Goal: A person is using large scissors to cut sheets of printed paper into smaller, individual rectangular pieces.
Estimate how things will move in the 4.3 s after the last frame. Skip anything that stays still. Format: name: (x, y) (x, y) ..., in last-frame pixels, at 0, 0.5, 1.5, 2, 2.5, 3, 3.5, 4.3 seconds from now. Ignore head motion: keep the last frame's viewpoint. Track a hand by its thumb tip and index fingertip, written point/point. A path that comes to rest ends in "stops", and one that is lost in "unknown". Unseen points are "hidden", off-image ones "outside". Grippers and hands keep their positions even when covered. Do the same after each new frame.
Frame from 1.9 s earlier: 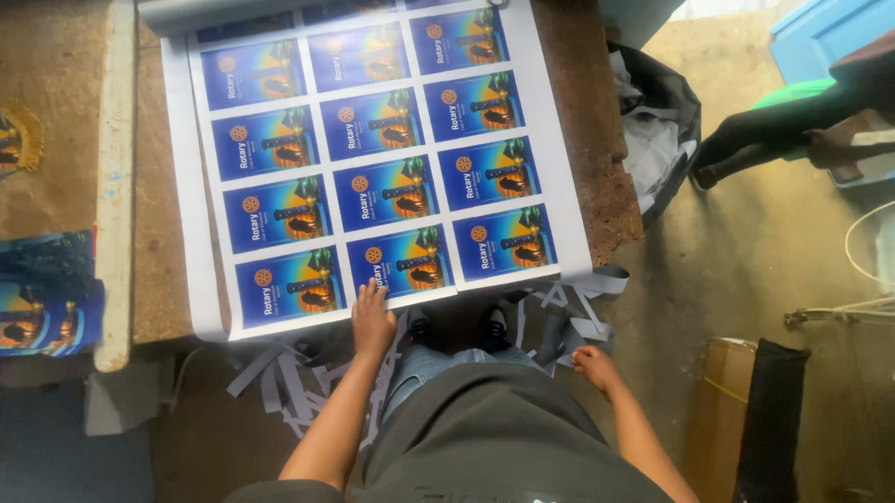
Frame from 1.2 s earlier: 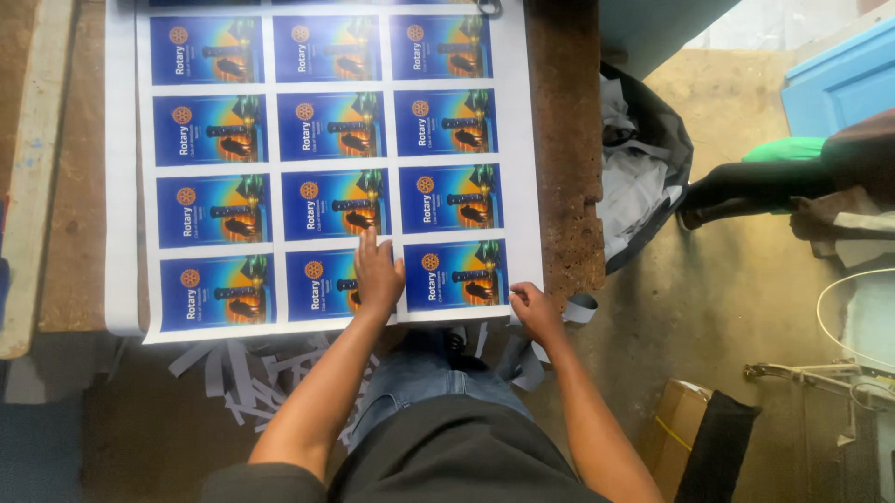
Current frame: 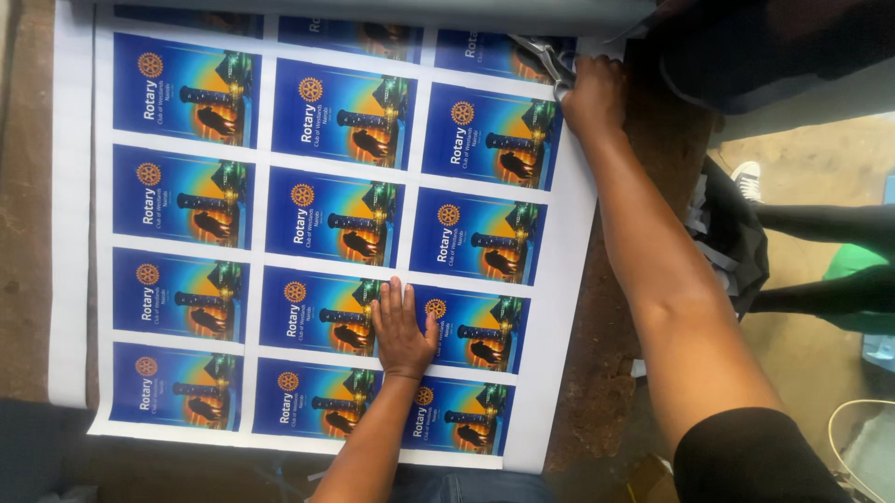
large metal scissors: (551, 61) (540, 188) outside outside outside (485, 499) (501, 436) (515, 379)
printed sheet of blue Rotary cards: (333, 238) (333, 238) (333, 238) (333, 238) (333, 238) (311, 293) (313, 306) (329, 301)
left hand: (433, 323)/(410, 292) (431, 321)/(408, 291) outside (428, 483)/(429, 458) (448, 452)/(448, 435) (461, 453)/(453, 437) (461, 461)/(459, 446) (466, 483)/(463, 457)
right hand: (571, 89)/(574, 69) (537, 246)/(533, 249) outside outside outside outside outside (487, 426)/(494, 440)

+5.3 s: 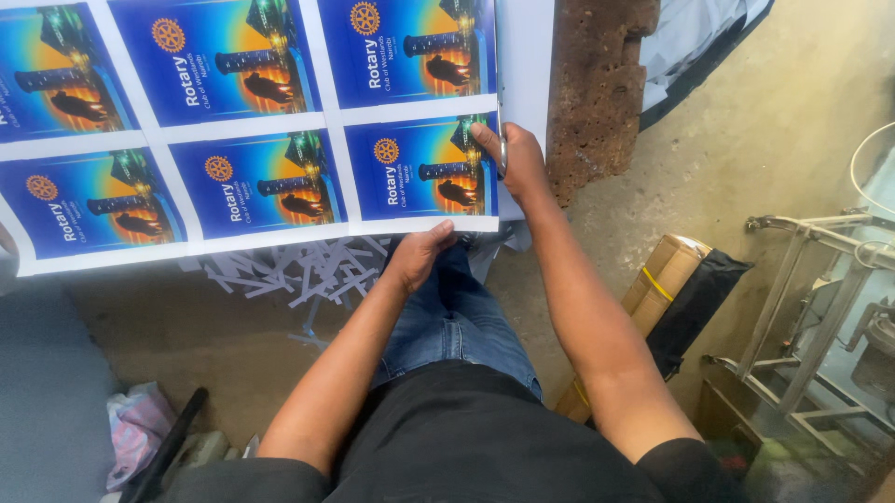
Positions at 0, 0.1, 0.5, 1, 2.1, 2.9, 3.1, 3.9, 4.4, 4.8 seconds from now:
large metal scissors: (501, 112) (500, 98) (499, 85) (497, 51) outside outside outside outside outside outside
printed sheet of blue Rotary cards: (231, 42) (231, 42) (231, 42) (229, 46) (210, 20) outside outside outside stops
right hand: (464, 127)/(486, 159) (463, 112)/(483, 145) (464, 107)/(491, 136) (469, 75)/(488, 103) (462, 17)/(476, 47) outside outside outside outside outside

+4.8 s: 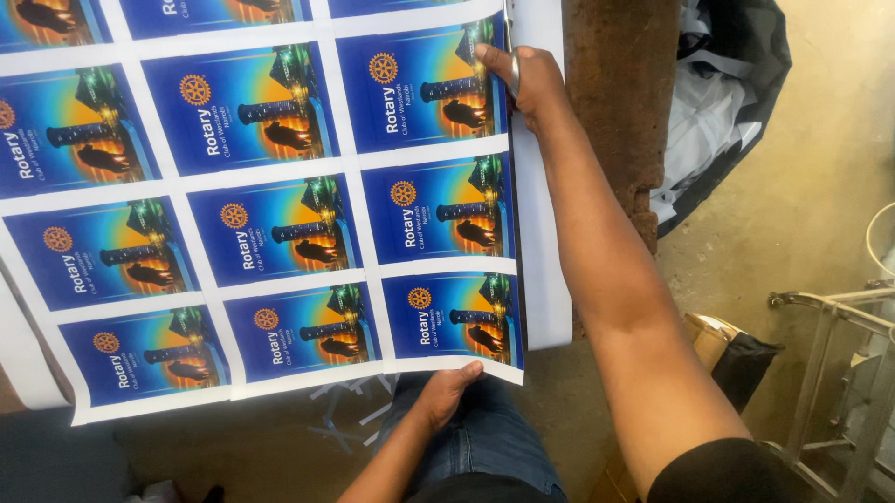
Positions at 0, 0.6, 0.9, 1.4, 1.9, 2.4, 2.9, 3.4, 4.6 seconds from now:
large metal scissors: (510, 39) (508, 27) (510, 29) (526, 205) (587, 292) (570, 287) (617, 322) (593, 324) (589, 321)
printed sheet of blue Rotary cards: (260, 170) (260, 177) (263, 170) (269, 170) (314, 227) (421, 217) (464, 227) (478, 244) (483, 248)
left hand: (480, 369)/(490, 358) (482, 371)/(489, 355) (483, 367)/(492, 362) (491, 359)/(489, 354) (484, 341)/(493, 342) (483, 344)/(486, 341) (528, 338)/(532, 342) stops
right hand: (478, 58)/(495, 79) (472, 44)/(488, 61) (479, 43)/(492, 63) (511, 257)/(530, 276) (583, 346)/(594, 357) (619, 330)/(631, 323) (681, 349)/(692, 333) (644, 348)/(643, 336) (634, 344)/(638, 333)

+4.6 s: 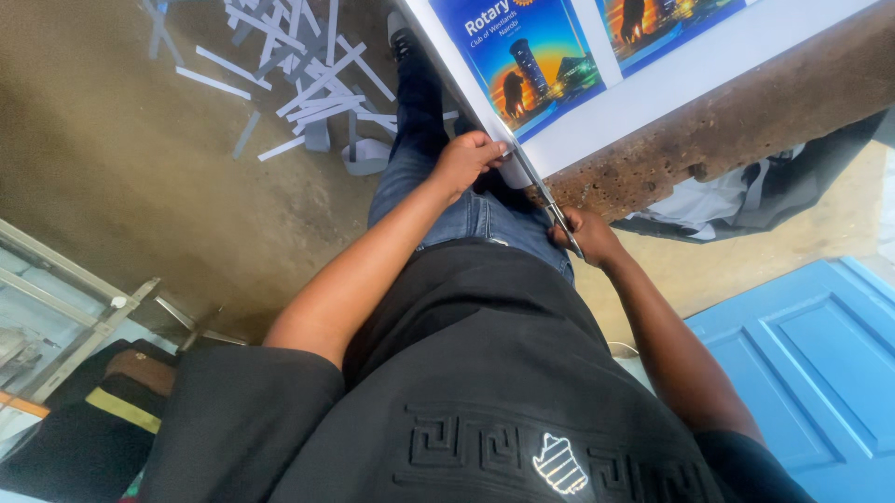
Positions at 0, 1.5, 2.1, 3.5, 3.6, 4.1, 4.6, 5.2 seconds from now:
large metal scissors: (544, 196) (527, 173) (517, 156) (506, 139) (504, 135) (497, 120) (486, 98) (481, 92)
printed sheet of blue Rotary cards: (608, 35) (603, 27) (601, 23) (596, 20) (597, 18) (596, 14) (599, 5) (597, 2)
short white paper strip: hidden (487, 131) (483, 128) (475, 109) (475, 107) (475, 110) (470, 108) (466, 105)
left hand: (515, 149)/(507, 157) (516, 150)/(504, 159) (514, 157)/(501, 165) (458, 74)/(460, 88) (458, 77)/(459, 90) (458, 75)/(459, 89) (458, 78)/(457, 90) (465, 75)/(456, 87)
right hand: (548, 240)/(557, 237) (526, 219)/(543, 222) (518, 205)/(537, 209) (515, 190)/(524, 193) (514, 189)/(525, 195) (503, 173)/(521, 182) (498, 162)/(506, 160) (499, 152)/(505, 148)

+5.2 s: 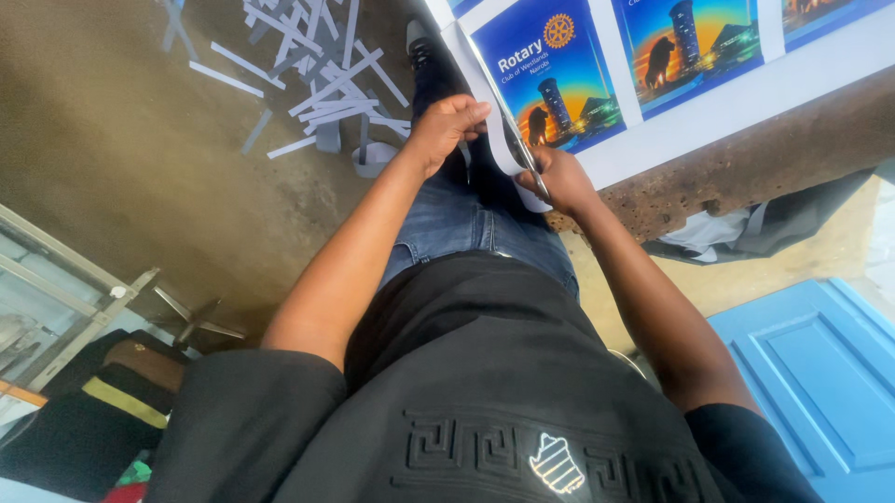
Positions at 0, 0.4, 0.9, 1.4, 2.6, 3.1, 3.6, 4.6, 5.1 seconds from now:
large metal scissors: (509, 122) (510, 120) (506, 115) (503, 114) (485, 80) (480, 70) (466, 42) (460, 30) (456, 17)
printed sheet of blue Rotary cards: (629, 49) (627, 42) (629, 37) (643, 19) outside outside outside outside outside
short white paper strip: (496, 137) (497, 136) (436, 101) hidden hidden hidden hidden hidden hidden
left hand: (498, 110)/(488, 119) (499, 115)/(490, 124) (430, 98)/(410, 92) (449, 20)/(433, 46) (445, 16)/(438, 34) (444, 16)/(436, 36) stops
right hand: (522, 180)/(527, 176) (517, 177)/(524, 173) (513, 177)/(524, 177) (508, 175)/(526, 179) (492, 142)/(507, 149) (491, 137)/(502, 139) (478, 110)/(492, 113) (460, 89)/(475, 89) (450, 73)/(468, 74)

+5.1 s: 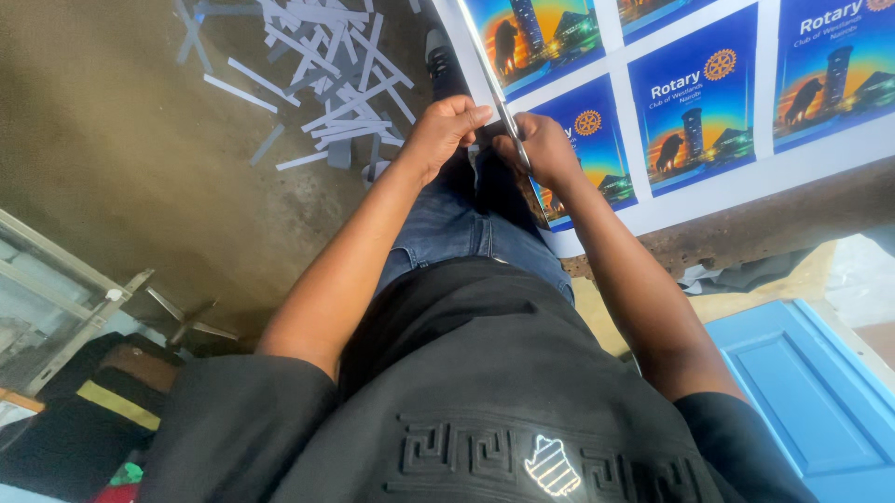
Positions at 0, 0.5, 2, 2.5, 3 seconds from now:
large metal scissors: (502, 103) (495, 88) (481, 50) stops
printed sheet of blue Rotary cards: (663, 59) (662, 52) (679, 27) (683, 23) (689, 29)
long white paper strip: (461, 53) (460, 51) (455, 43) (452, 48) (367, 56)
left hand: (498, 113)/(483, 127) (495, 114)/(481, 127) (492, 118)/(479, 132) (480, 128)/(468, 139) (394, 86)/(387, 80)
right hand: (494, 150)/(509, 150) (491, 135)/(499, 129) (478, 102)/(483, 97) stops

